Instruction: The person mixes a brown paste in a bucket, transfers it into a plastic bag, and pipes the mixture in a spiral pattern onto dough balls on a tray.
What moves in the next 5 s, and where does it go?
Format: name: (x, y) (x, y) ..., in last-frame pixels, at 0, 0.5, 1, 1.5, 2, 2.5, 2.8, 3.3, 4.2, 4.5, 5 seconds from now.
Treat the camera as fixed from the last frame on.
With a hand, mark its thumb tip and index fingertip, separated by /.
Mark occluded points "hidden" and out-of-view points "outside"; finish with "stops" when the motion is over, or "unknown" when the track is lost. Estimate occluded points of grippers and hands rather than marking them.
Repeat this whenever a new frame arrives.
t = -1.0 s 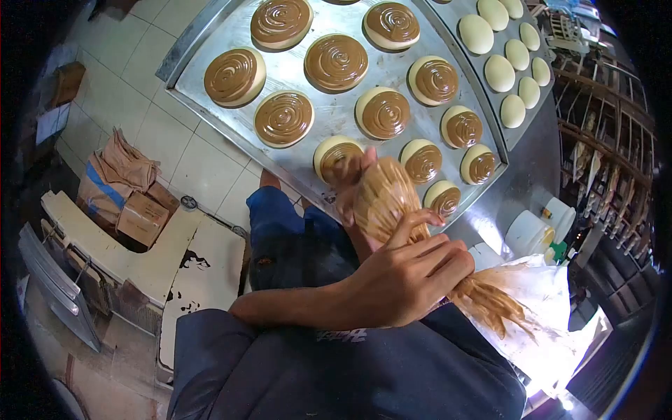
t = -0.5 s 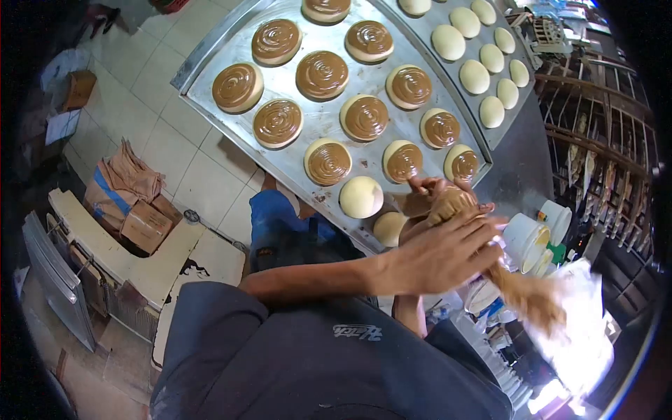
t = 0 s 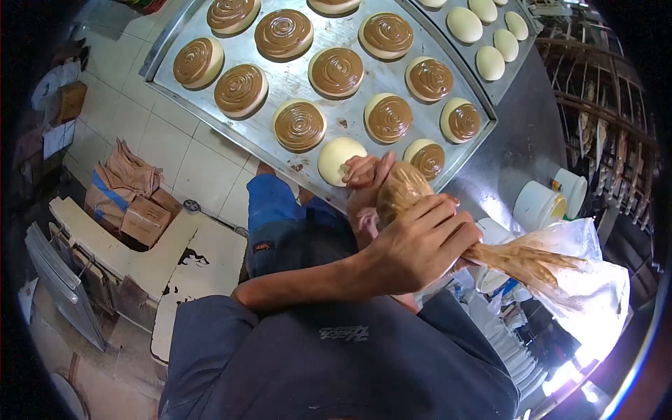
plastic piping bag of brown paste: (412, 196) (409, 200) (428, 201) (408, 202) (419, 207) (427, 197) (411, 205) (415, 207) (456, 250) (455, 250) (448, 247)
left hand: (465, 257)/(472, 234) (451, 269)/(455, 249) (443, 281)/(457, 248) (439, 279)/(457, 247) (439, 276)/(452, 248) (445, 269)/(456, 246) (438, 272)/(450, 249) (449, 286)/(463, 259) (488, 299)/(499, 282) (483, 303)/(495, 285) (483, 299)/(493, 284)
right hand: (394, 156)/(364, 180) (404, 175)/(377, 187) (420, 170)/(398, 173) (387, 170)/(369, 181) (423, 178)/(395, 194) (419, 156)/(399, 158) (396, 160)/(373, 166) (419, 182)/(402, 179) (450, 210)/(425, 229) (450, 213)/(427, 230) (440, 208)/(418, 215)

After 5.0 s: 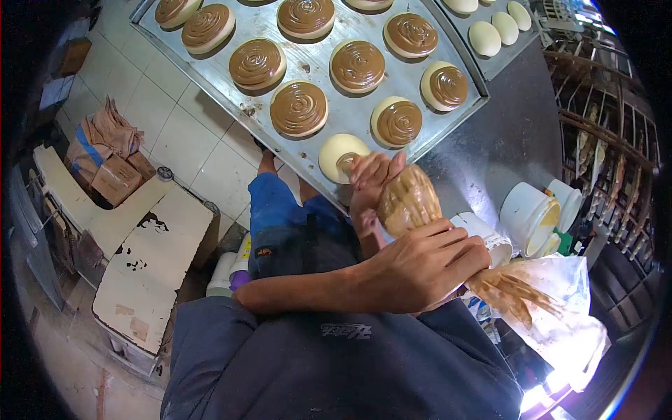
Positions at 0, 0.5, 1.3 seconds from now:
plastic piping bag of brown paste: (413, 207) (431, 209) (436, 203)
right hand: (406, 160)/(378, 170) (434, 158)/(403, 175) (437, 148)/(408, 158)

